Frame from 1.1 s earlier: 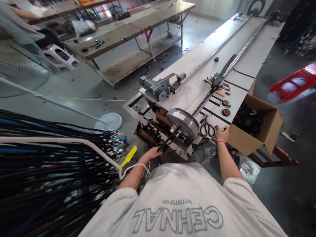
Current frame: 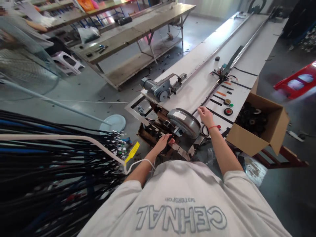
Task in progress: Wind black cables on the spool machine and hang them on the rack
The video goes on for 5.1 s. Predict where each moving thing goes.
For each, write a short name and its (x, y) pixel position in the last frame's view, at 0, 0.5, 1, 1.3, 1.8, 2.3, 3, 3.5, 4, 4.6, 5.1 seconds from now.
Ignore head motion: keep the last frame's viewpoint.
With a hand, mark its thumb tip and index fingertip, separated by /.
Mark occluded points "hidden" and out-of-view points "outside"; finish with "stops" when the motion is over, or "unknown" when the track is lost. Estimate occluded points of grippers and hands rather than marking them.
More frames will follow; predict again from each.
black-handled scissors: (204, 130) (203, 122) (189, 134) (178, 144) (210, 131) (208, 129) stops
black wrapped cable: (174, 134) (179, 132) (173, 125) (170, 125) (174, 131) (178, 132) (178, 137) (170, 134) (172, 131) (172, 130) (174, 134)
left hand: (170, 132)/(174, 137) (178, 131)/(172, 130) (173, 125)/(169, 120) (167, 124)/(163, 117) (174, 129)/(178, 131) (183, 130)/(182, 136) (182, 145)/(176, 150) (169, 141)/(169, 145) (169, 131)/(169, 136) (168, 133)/(170, 137) (174, 139)/(173, 141)
right hand: (198, 109)/(199, 108) (196, 117)/(198, 117) unknown

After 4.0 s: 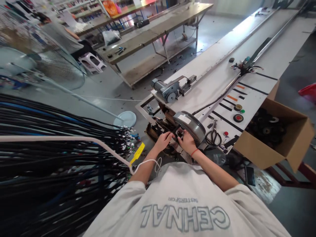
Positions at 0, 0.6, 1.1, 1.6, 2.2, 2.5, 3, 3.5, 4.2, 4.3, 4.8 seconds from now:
black wrapped cable: (177, 134) (176, 132) (178, 137) (179, 142) (176, 142) (176, 143) (177, 140) (178, 139) (175, 141) (177, 141) (176, 144)
left hand: (173, 133)/(174, 138) (173, 136)/(174, 139) (178, 141)/(177, 144) (174, 151)/(173, 154) (171, 151)/(171, 154) (172, 152)/(170, 155) (177, 144)/(176, 147) (175, 147)/(174, 149) (174, 148)/(174, 148) (177, 146)/(176, 147) (168, 146)/(168, 146)

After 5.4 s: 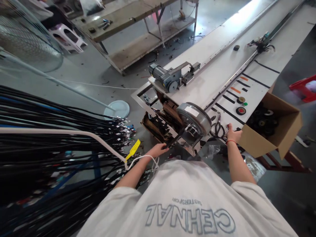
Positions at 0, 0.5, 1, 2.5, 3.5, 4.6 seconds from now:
left hand: (169, 148)/(167, 150) (166, 145)/(166, 147) (177, 137)/(177, 142) (180, 136)/(181, 142) (184, 128)/(185, 135) (177, 143)/(174, 148)

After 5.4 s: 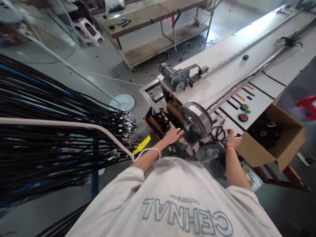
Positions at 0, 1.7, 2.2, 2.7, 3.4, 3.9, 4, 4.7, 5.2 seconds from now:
black-handled scissors: (219, 130) (219, 130) (217, 129) (215, 127) (195, 145) (216, 140) (220, 133) stops
black wrapped cable: (185, 130) (181, 132) (188, 122) (190, 127) (183, 121) (183, 121) (182, 122) (180, 127) (174, 136)
left hand: (183, 132)/(181, 136) (183, 126)/(185, 133) (185, 126)/(184, 124) (191, 128)/(183, 128) (183, 117)/(179, 115) (181, 116)/(176, 119) (180, 117)/(174, 122) (176, 135)/(179, 131) (164, 150)/(169, 137)
right hand: (231, 130)/(238, 136) (223, 115)/(227, 114) (198, 104)/(199, 111) (213, 122)/(215, 125) (196, 140)/(186, 147) (211, 137)/(208, 144) (215, 135)/(217, 139) (179, 123)/(181, 125) (178, 127)/(179, 132)

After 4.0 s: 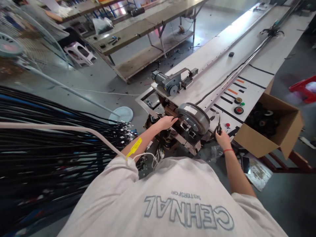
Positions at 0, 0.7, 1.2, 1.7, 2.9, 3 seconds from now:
black wrapped cable: (181, 123) (179, 128) (174, 138) (177, 139) (169, 136) (173, 134)
left hand: (178, 119)/(173, 124) (176, 136)/(179, 132) (166, 152)/(170, 139) (132, 196)/(134, 199) (129, 159)/(133, 154) (134, 155)/(137, 150)
right hand: (214, 131)/(216, 135) (178, 124)/(180, 126) (176, 128)/(179, 133) (178, 124)/(181, 131) (175, 130)/(175, 131) (169, 138)/(169, 137)

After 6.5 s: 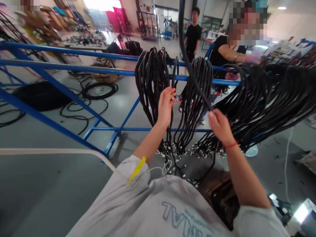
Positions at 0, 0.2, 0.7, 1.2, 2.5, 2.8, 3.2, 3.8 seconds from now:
black wrapped cable: (193, 76) (192, 76) (188, 97) (174, 104) (177, 106) (174, 105) (176, 102) (175, 101)
left hand: (169, 89)/(172, 86) (147, 99)/(144, 93) (147, 114)/(145, 109) (174, 135)/(174, 135) (181, 140)/(178, 147) (181, 139)/(175, 144) (172, 140)/(175, 142) (162, 135)/(166, 136)
right hand: (209, 114)/(209, 121) (193, 84)/(190, 94) (187, 119)/(187, 124) (190, 134)/(190, 130) unknown

